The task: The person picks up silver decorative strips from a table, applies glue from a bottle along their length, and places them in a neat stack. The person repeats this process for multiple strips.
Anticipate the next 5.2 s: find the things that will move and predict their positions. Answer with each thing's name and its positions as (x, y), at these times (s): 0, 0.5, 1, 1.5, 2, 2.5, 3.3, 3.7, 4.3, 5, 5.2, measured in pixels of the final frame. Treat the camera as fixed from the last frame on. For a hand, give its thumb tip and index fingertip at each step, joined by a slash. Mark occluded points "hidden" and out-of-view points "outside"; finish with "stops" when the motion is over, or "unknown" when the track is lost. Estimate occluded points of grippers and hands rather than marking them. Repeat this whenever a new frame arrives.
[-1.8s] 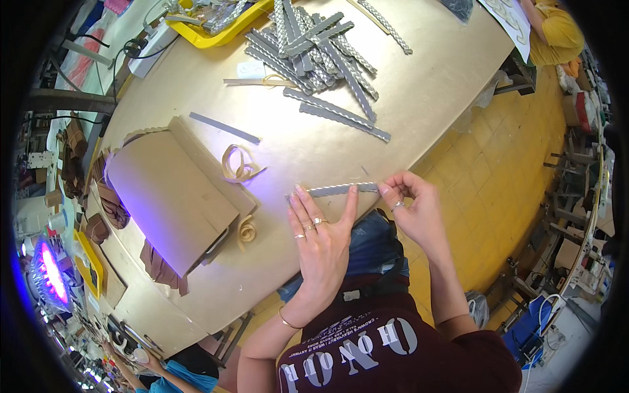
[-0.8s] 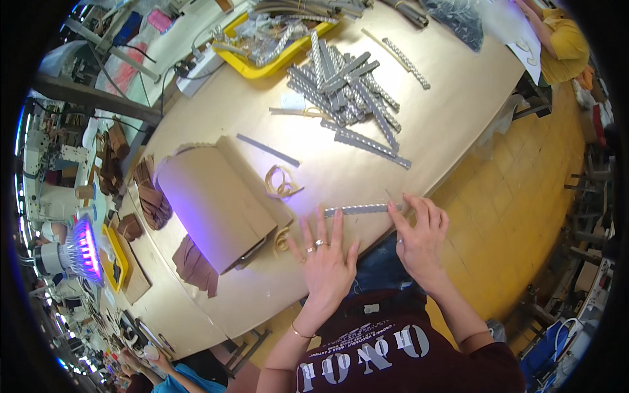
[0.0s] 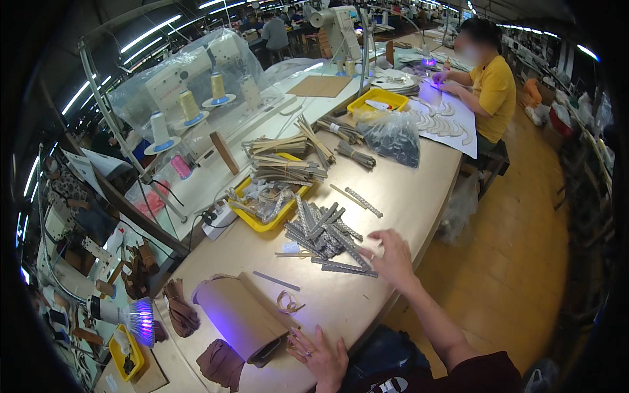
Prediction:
silver braided strip: (364, 201) (371, 202) (345, 298) (339, 299) stops
grey adhesive backing strip: (348, 196) (348, 196) (348, 196) (346, 192) (348, 195) (321, 325) (308, 346) (309, 344) (310, 340) (398, 264) (366, 296)
left hand: (340, 342)/(315, 328) (342, 341)/(321, 329) (370, 324)/(351, 299) (370, 320)/(349, 297) (366, 320)/(346, 298) (307, 329)/(303, 317) (323, 348)/(317, 339) (323, 347)/(317, 337) (325, 346)/(320, 337) (275, 334)/(266, 330) (303, 335)/(287, 323)
right hand: (361, 251)/(374, 238) (385, 213)/(389, 217) (370, 280)/(380, 277) (357, 210)/(364, 208) (364, 203)/(370, 206) (352, 324)/(355, 326) (329, 346)/(329, 343) (328, 343)/(330, 342) (329, 342)/(330, 338) (453, 261)/(444, 270) (425, 284)/(418, 291)

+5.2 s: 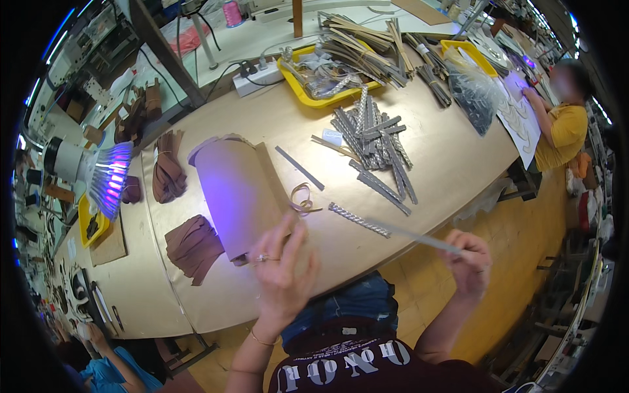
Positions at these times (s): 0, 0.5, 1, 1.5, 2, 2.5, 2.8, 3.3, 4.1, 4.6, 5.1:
silver braided strip: (359, 220) (359, 220) (359, 220) (359, 220) (369, 232) (344, 226) (343, 226) (342, 226) (355, 229) (356, 230) (367, 232)
grey adhesive backing strip: (418, 238) (380, 259) (373, 267) (387, 259) (376, 240) (346, 230) (345, 230) (345, 231) (357, 233) (371, 241) (365, 237)
left hand: (310, 248)/(301, 227) (344, 267)/(348, 261) (361, 267)/(364, 259) (368, 262)/(367, 247) (378, 265)/(362, 235) (352, 262)/(334, 234) stops
right hand: (468, 256)/(454, 258) (403, 257)/(408, 243) (377, 281)/(382, 263) (376, 263)/(382, 253) (365, 237)/(371, 238) (351, 230)/(358, 233) (351, 229)/(358, 233) (351, 230)/(357, 230) (363, 234)/(372, 238) (361, 232)/(370, 236) (383, 237)/(388, 243)

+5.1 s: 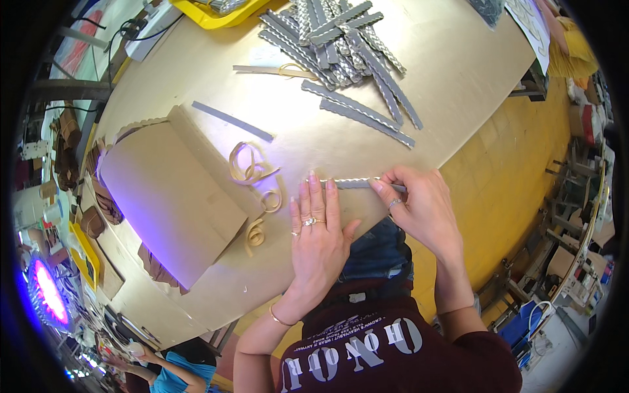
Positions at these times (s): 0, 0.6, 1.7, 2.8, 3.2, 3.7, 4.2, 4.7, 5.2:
silver braided strip: (354, 181) (349, 180) (351, 178) (350, 180) (351, 177) (351, 174) (346, 146) hidden hidden
grey adhesive backing strip: (354, 185) (345, 183) (351, 182) (349, 184) (350, 181) (351, 177) (347, 148) hidden hidden
tan paper-lined strip: (269, 70) (269, 70) (269, 70) (269, 70) (269, 70) (269, 70) (269, 70) (269, 70) (255, 58)
left hand: (355, 220)/(329, 181) (355, 219)/(350, 180) (356, 221)/(334, 179) (362, 218)/(363, 180) unknown
right hand: (378, 185)/(387, 190) (377, 182)/(386, 186) (383, 182)/(390, 180) (399, 179)/(403, 180) (410, 180)/(418, 167) (372, 209)/(381, 176) (372, 173)/(375, 160) (266, 104)/(274, 75) (262, 59)/(271, 51)

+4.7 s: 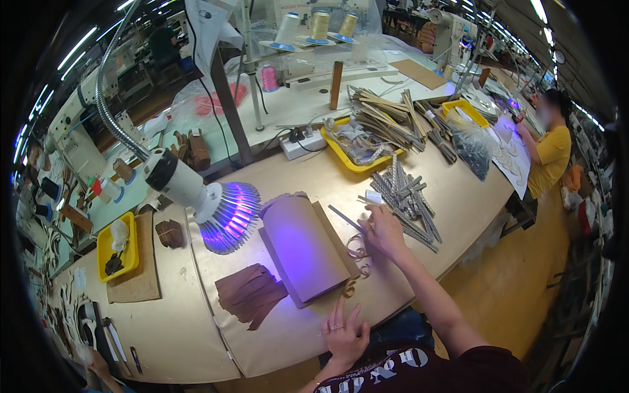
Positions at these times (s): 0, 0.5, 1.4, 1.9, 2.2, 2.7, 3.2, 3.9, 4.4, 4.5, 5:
grey adhesive backing strip: (347, 219) (347, 219) (343, 195) stops
tan paper-lined strip: (369, 201) (368, 194) (356, 192) (350, 190) stops
bunch of curled tan paper liners: (357, 254) (357, 254) (357, 254) (357, 280) (357, 289) (360, 274) (353, 281) (379, 270) (387, 258) (388, 256) (364, 234)
left hand: (364, 320)/(359, 306) (364, 316)/(362, 305) (361, 315)/(359, 304) (366, 314)/(357, 301) (356, 316)/(348, 313) (347, 316)/(340, 312) (333, 288)/(352, 277) (346, 279)/(354, 247) (365, 268)/(365, 244) (355, 256)/(354, 233) (338, 222)/(355, 209)
right hand: (362, 223)/(369, 208) (372, 196)/(376, 193) (351, 207)/(359, 206) (360, 279)/(358, 253) (354, 297)/(362, 264) (360, 285)/(358, 275) (350, 274)/(340, 278) (361, 258)/(360, 223) (372, 226)/(358, 198) (379, 233)/(366, 200) (366, 223)/(358, 210)

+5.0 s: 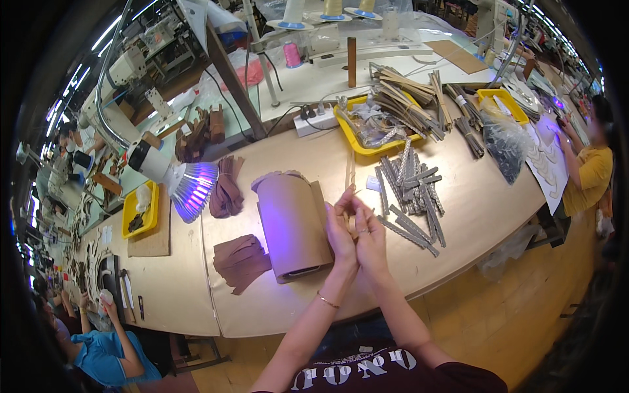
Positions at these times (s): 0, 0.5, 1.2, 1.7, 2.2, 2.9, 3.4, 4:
left hand: (329, 205)/(353, 194) (338, 209)/(341, 191) (333, 229)/(335, 193) (281, 237)/(311, 198) (319, 200)/(344, 193) (341, 223)/(365, 216) (324, 270)/(325, 290) (325, 269)/(347, 274)
right hand: (359, 211)/(356, 196) (351, 237)/(354, 204) (356, 220)/(353, 197) (318, 227)/(324, 191) (333, 174)/(330, 159) (345, 229)/(360, 199) (364, 280)/(369, 267) (340, 290)/(331, 278)

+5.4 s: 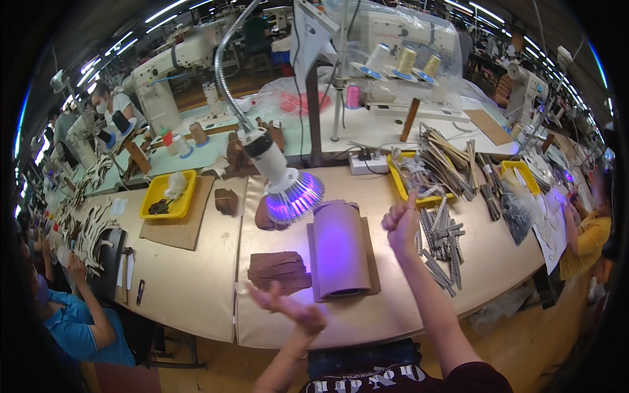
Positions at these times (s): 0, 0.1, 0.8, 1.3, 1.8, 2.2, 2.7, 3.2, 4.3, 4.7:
bunch of curled tan paper liners: (412, 196) hidden hidden hidden hidden hidden hidden hidden (383, 206) (383, 206)
glue bottle with red label and green cap: (170, 143) (170, 143) (170, 143) (170, 143) (170, 143) (170, 143) (169, 135) (165, 148) (285, 380) (464, 269)
left hand: (307, 299)/(272, 280) (256, 297)/(229, 280) (181, 198)/(173, 193) (162, 235)/(150, 236) (163, 234)/(153, 234) (170, 238)/(158, 234) (181, 244)/(169, 237) (181, 244)/(173, 240) (200, 284)/(203, 278) (352, 308)/(359, 296)
right hand: (418, 191)/(405, 217) (404, 174)/(398, 200) (387, 203)/(396, 184) (299, 283)/(304, 279) (175, 198)/(178, 194) (177, 172)/(175, 166) (173, 150)/(166, 148) (169, 148)/(163, 148) outside/(271, 353) (473, 267)/(463, 242)

